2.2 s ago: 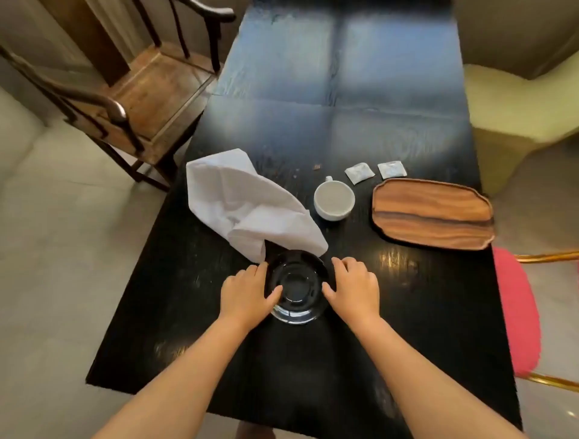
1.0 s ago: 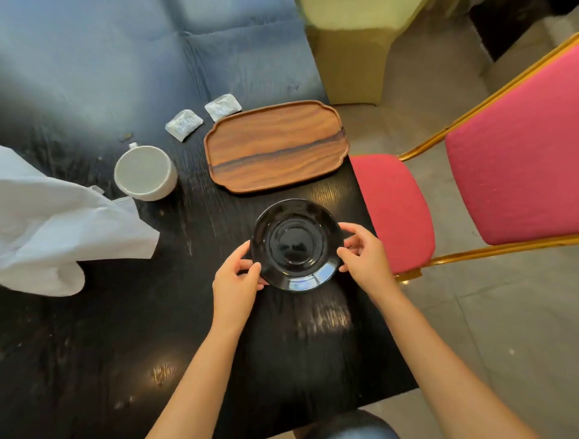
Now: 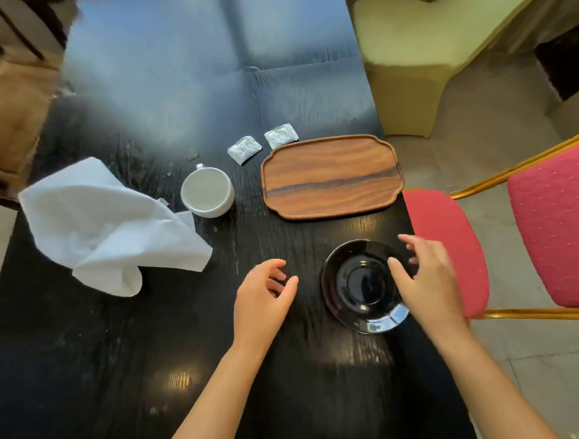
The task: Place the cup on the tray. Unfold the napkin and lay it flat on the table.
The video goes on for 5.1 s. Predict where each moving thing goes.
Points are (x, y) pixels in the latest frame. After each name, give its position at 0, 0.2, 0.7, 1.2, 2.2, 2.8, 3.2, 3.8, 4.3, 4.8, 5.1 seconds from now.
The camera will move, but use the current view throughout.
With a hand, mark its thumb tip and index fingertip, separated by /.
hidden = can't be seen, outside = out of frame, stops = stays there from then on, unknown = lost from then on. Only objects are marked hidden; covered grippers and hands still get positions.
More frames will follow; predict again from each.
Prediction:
white cup: (207, 191) (207, 191) (208, 192) (256, 202) (374, 280) stops
white cloth napkin: (107, 226) (107, 226) (107, 226) (107, 226) (107, 226) (107, 226) (107, 226) (107, 226) (114, 223) (75, 246) outside
left hand: (295, 278)/(287, 259) (230, 238)/(208, 208) (204, 221)/(196, 217) (229, 213)/(222, 198) (353, 278)/(356, 263) (352, 283)/(351, 262) (348, 284)/(337, 258) (164, 288)/(154, 278) (85, 278)/(76, 253) outside outside
right hand: (391, 259)/(400, 236) (288, 230)/(288, 195) (235, 207)/(239, 199) (280, 219)/(285, 209) (395, 288)/(392, 266) (393, 287)/(395, 263) (395, 285)/(396, 261) (211, 271)/(205, 238) (131, 288)/(121, 260) (6, 217)/(9, 220) outside

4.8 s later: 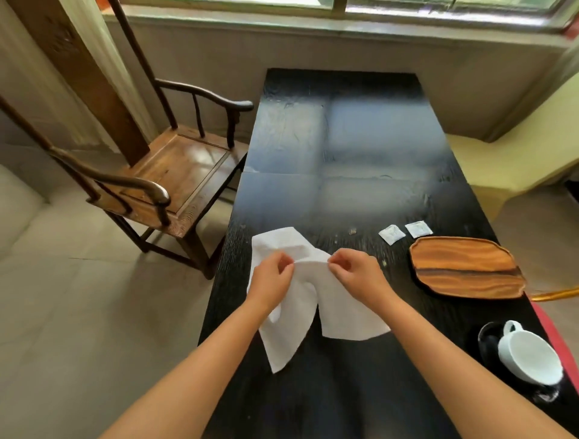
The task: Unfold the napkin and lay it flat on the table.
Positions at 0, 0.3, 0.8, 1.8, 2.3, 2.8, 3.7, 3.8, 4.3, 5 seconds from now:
white cloth napkin: (306, 288) (316, 274) (317, 292) (310, 275) (343, 208) (324, 322) (320, 377) stops
left hand: (293, 263)/(295, 264) (328, 275)/(308, 216) (337, 212)/(351, 200) (237, 217)/(236, 220) (214, 138)/(221, 136) (224, 397)/(225, 397) outside outside outside/(322, 420) (316, 398)/(312, 360)
right hand: (331, 265)/(327, 267) (339, 211)/(332, 213) (346, 203)/(359, 187) (452, 182)/(440, 191) (522, 144)/(520, 156) (419, 404)/(417, 404) outside outside outside/(345, 420) (331, 400)/(336, 365)

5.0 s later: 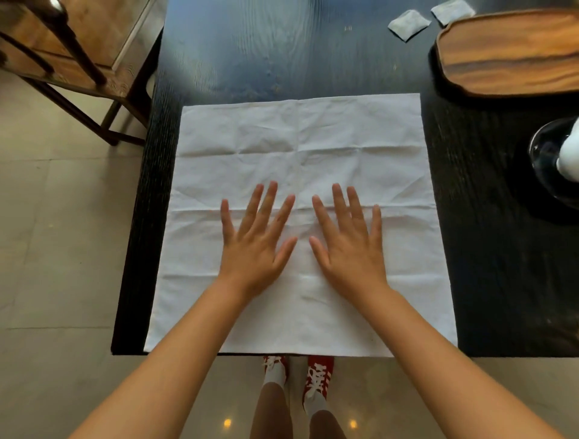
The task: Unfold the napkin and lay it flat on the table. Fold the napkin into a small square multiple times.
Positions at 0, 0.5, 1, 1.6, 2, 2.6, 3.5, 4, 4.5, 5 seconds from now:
white cloth napkin: (301, 215) (301, 215) (301, 215) (301, 215) (301, 215) (301, 215) (303, 233) (304, 201) (308, 196) (307, 186)
left hand: (293, 235)/(285, 193) (259, 178)/(249, 148) (257, 158)/(262, 119) (239, 150)/(241, 112) (253, 265)/(248, 221) (218, 362)/(234, 310) (206, 355)/(215, 350) (196, 188)/(203, 181) (223, 135)/(226, 137) (222, 121)/(225, 118)
right hand: (313, 236)/(321, 196) (361, 185)/(369, 151) (344, 137)/(337, 105) (367, 131)/(365, 97) (362, 259)/(367, 213) (393, 356)/(387, 307) (419, 367)/(414, 365) (422, 196)/(417, 190) (385, 134)/(385, 135) (384, 110)/(381, 113)

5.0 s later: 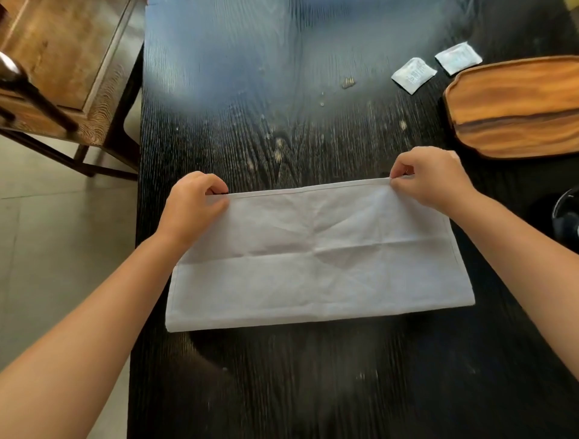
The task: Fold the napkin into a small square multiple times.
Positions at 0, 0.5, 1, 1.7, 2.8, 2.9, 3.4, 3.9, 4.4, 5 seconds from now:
white cloth napkin: (317, 253) (324, 293) (324, 291) (319, 292) (319, 292) (319, 292) (319, 292) (319, 292) (330, 341) (325, 393)
left hand: (221, 197)/(224, 192) (241, 238)/(236, 215) (252, 278)/(230, 237) (248, 280)/(224, 239) (392, 352)/(382, 301) (368, 347)/(356, 297) (268, 375)/(238, 320) (302, 419)/(261, 363) (428, 426)/(413, 373) (434, 340)/(425, 335)
right hand: (397, 177)/(394, 179) (406, 214)/(408, 220) (407, 218)/(410, 223) (368, 262)/(380, 218) (405, 328)/(414, 280) (404, 327)/(413, 280) (413, 353)/(421, 301) (485, 387)/(514, 356) (516, 408)/(517, 408) (472, 435)/(472, 426)

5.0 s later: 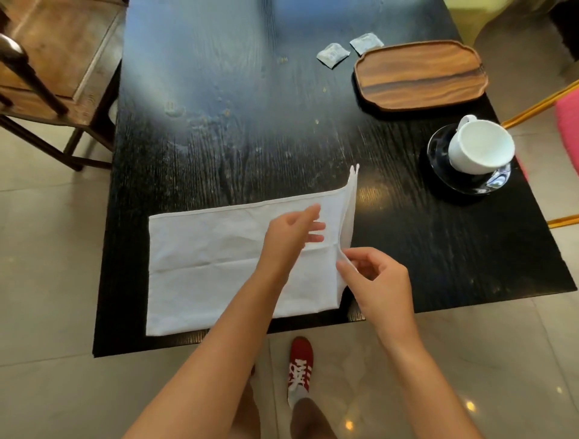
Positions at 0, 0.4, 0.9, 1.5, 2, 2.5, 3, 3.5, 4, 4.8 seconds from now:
white cloth napkin: (249, 261) (242, 254) (210, 265) (210, 266) (209, 266) (209, 266) (209, 266) (209, 266) (209, 266) (217, 295)
left hand: (319, 207)/(322, 216) (243, 205)/(248, 198) (155, 239)/(158, 235) (148, 246)/(151, 248) (158, 250)/(167, 220) (168, 253)/(164, 222) (169, 253)/(165, 223) (236, 289)/(232, 256) (195, 313)/(182, 275) (159, 352)/(166, 341)
right hand: (338, 259)/(337, 252) (229, 259)/(231, 251) (143, 309)/(138, 300) (153, 335)/(144, 322) (164, 329)/(160, 317) (209, 240)/(217, 210) (241, 297)/(248, 258) (253, 295)/(258, 256) (253, 296)/(259, 256) (291, 325)/(291, 323)

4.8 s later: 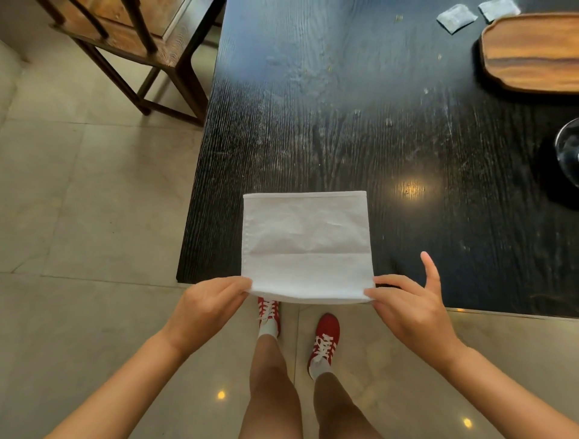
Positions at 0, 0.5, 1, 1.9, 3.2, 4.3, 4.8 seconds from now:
white cloth napkin: (307, 248) (311, 236) (312, 233) (313, 235) (332, 239) (334, 205) (333, 200)
left hand: (249, 289)/(252, 281) (249, 213)/(251, 209) (259, 192)/(254, 178) (287, 238)/(280, 202) (362, 225)/(369, 180) (308, 217)/(310, 205) (327, 201)/(319, 167)
right hand: (374, 294)/(372, 291) (380, 217)/(380, 219) (369, 204)/(369, 202) (337, 241)/(348, 203) (363, 294)/(349, 282) (365, 211)/(363, 200) (362, 184)/(365, 168)

